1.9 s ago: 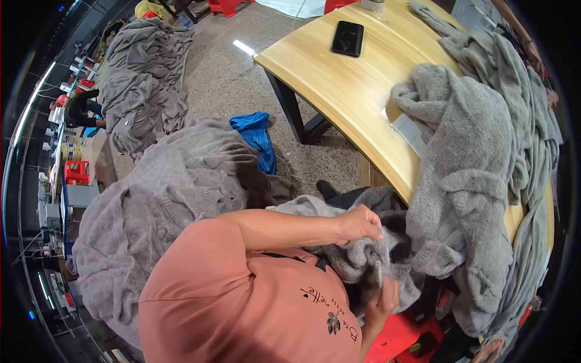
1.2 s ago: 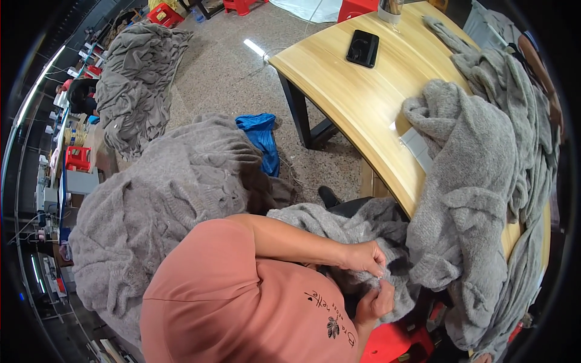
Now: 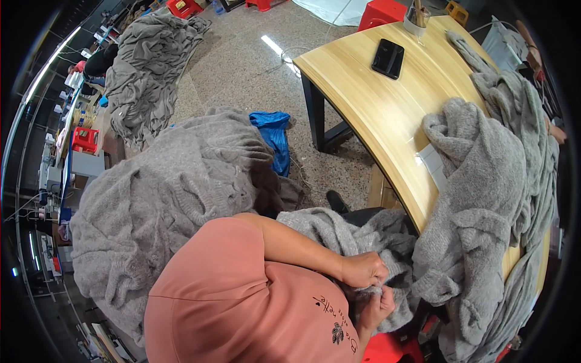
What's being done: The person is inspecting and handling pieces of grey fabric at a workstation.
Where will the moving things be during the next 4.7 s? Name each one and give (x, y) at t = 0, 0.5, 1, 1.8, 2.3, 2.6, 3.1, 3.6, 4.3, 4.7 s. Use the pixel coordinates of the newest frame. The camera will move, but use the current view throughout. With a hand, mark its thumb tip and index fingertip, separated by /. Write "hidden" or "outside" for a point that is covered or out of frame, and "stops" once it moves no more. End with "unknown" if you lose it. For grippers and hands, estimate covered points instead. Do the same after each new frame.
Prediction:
grey knit cardigan: (363, 245) (381, 256) (386, 270) (381, 278) (380, 268) (372, 272) (369, 261) (390, 281) (392, 278) (391, 276)
left hand: (375, 285)/(376, 283) (375, 271)/(378, 269) (365, 269)/(366, 266) (385, 250)/(386, 248) (381, 239)/(384, 236) (393, 256)/(394, 253) (391, 248)/(389, 247) (371, 275)/(370, 278) (368, 269)/(370, 268) (368, 264)/(369, 263)
right hand: (375, 290)/(374, 288) (380, 275)/(385, 270) (366, 275)/(372, 272) (371, 298)/(378, 295) (373, 296)/(377, 293) (370, 304)/(375, 298) (394, 308)/(400, 299) (370, 291)/(374, 287) (370, 278)/(373, 275) (367, 271)/(374, 266)

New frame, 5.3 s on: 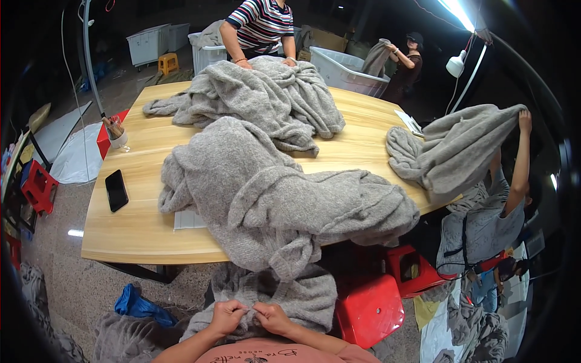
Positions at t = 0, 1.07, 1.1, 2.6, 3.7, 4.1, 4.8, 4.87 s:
grey knit cardigan: (268, 295) (261, 300) (260, 301) stops
left hand: (246, 310)/(246, 309) (239, 303)/(235, 303) (240, 304)/(237, 304) (220, 296)/(220, 296) (246, 310)/(247, 309) (237, 317)/(238, 314) (246, 322)/(247, 319) (247, 321)/(248, 318)
right hand: (253, 313)/(257, 312) (272, 300)/(269, 293) (269, 301)/(266, 293) (287, 309)/(284, 302) (257, 316)/(252, 310) (250, 322)/(243, 315) (257, 326)/(253, 322) (259, 325)/(257, 321)

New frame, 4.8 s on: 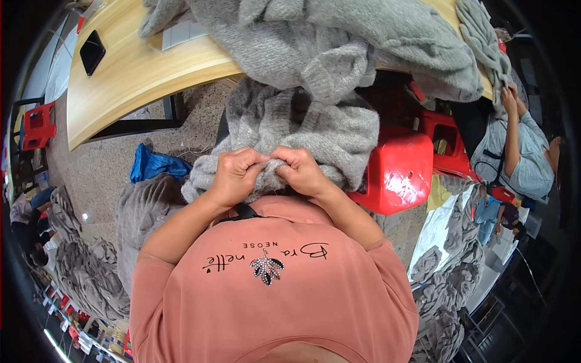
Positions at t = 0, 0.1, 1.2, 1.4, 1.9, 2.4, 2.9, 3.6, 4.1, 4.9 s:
grey knit cardigan: (286, 138) (287, 138) (283, 137) (282, 134) (312, 138) (340, 140) (373, 212) (372, 245) hidden hidden
grey knit cardigan: (390, 32) (390, 32) (390, 32) (390, 32) (390, 32) (390, 32) (390, 32) (390, 32) (411, 30) (410, 127)
left hand: (263, 165)/(265, 161) (265, 163)/(267, 159) (268, 155)/(270, 151) (264, 159)/(266, 156) (254, 130)/(254, 104) (372, 118)/(380, 100) (442, 310)/(466, 268) (316, 89)/(340, 63) (284, 47)/(286, 39) (276, 208)/(269, 199)
right hand: (277, 170)/(273, 164) (280, 168)/(278, 163) (284, 164)/(288, 162) (275, 159)/(279, 157) (250, 207)/(244, 200) (224, 199)/(208, 170) (367, 237)/(368, 232) (344, 190)/(346, 187) (336, 166)/(341, 159) (344, 143)/(357, 124)

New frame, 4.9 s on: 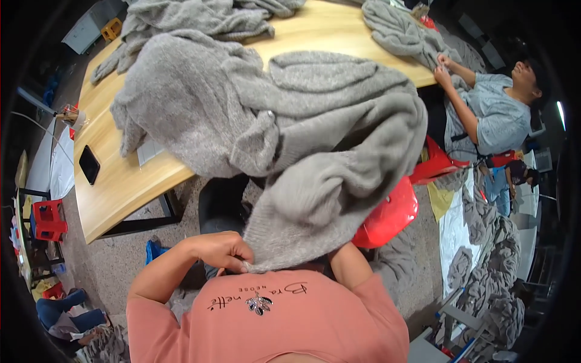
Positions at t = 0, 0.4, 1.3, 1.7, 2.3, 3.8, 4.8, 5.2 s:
grey knit cardigan: (336, 163) (304, 206) (235, 221) (246, 197) (238, 204) (274, 212) (257, 206) (261, 207)
left hand: (246, 268)/(239, 263) (237, 252)/(241, 248) (116, 274)/(112, 266) (255, 242)/(255, 219) (267, 225)/(266, 220) (249, 230)/(251, 223) (244, 227)/(240, 219) (242, 226)/(239, 222)
right hand: (301, 201)/(305, 179) (292, 222)/(286, 208) (327, 192)/(311, 191) (301, 198)/(303, 181) (281, 215)/(276, 210) (266, 230)/(263, 219) (246, 226)/(243, 217) (246, 224)/(248, 222)

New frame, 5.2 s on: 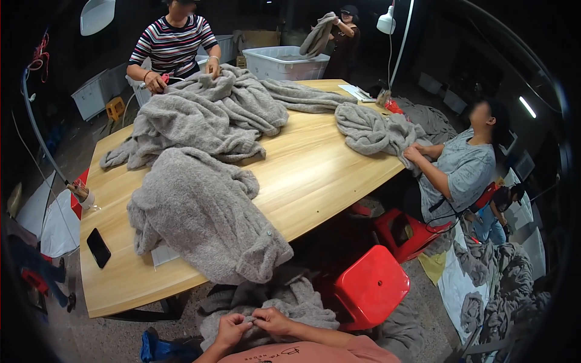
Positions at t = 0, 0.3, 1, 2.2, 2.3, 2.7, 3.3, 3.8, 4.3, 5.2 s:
grey knit cardigan: (268, 307) (269, 306) (266, 313) (261, 308) (259, 307) (262, 315) (255, 313) (256, 312) (256, 308) (262, 309)
left hand: (250, 324)/(246, 321) (253, 322)/(249, 320) (207, 301)/(211, 297) (269, 319)/(269, 320) (266, 316)/(266, 317) (267, 321)/(267, 321) (256, 321)/(258, 319) (250, 323)/(256, 318) (245, 318)/(250, 312) (243, 324)/(247, 317)
right hand: (253, 322)/(255, 320) (255, 323)/(256, 321) (283, 325)/(290, 316) (276, 326)/(271, 323) (275, 324)/(272, 323) (274, 328)/(271, 326) (268, 323)/(263, 317) (268, 322)/(262, 320) (265, 316)/(264, 315) (259, 314)/(263, 314)

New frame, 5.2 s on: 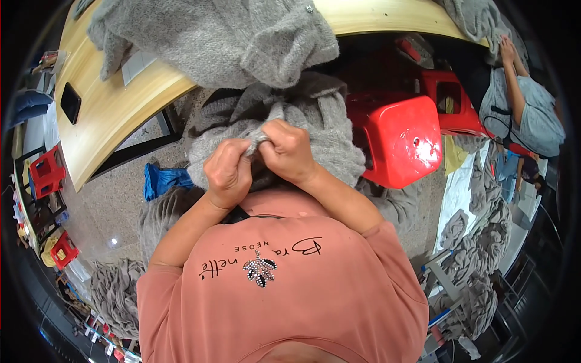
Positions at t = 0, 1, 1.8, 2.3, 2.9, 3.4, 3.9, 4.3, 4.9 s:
left hand: (240, 154)/(246, 145) (267, 157)/(266, 158) (241, 131)/(242, 131) (233, 130)/(238, 128) (277, 146)/(278, 151) (271, 154)/(274, 146) (267, 158)/(269, 152) (262, 152)/(264, 146) (267, 149)/(269, 144)
right hand: (266, 139)/(271, 141) (270, 141)/(272, 141) (334, 150)/(327, 135) (323, 153)/(317, 142) (293, 169)/(291, 162) (286, 154)/(281, 149) (286, 156)/(274, 149) (288, 156)/(279, 148) (288, 144)/(278, 134)

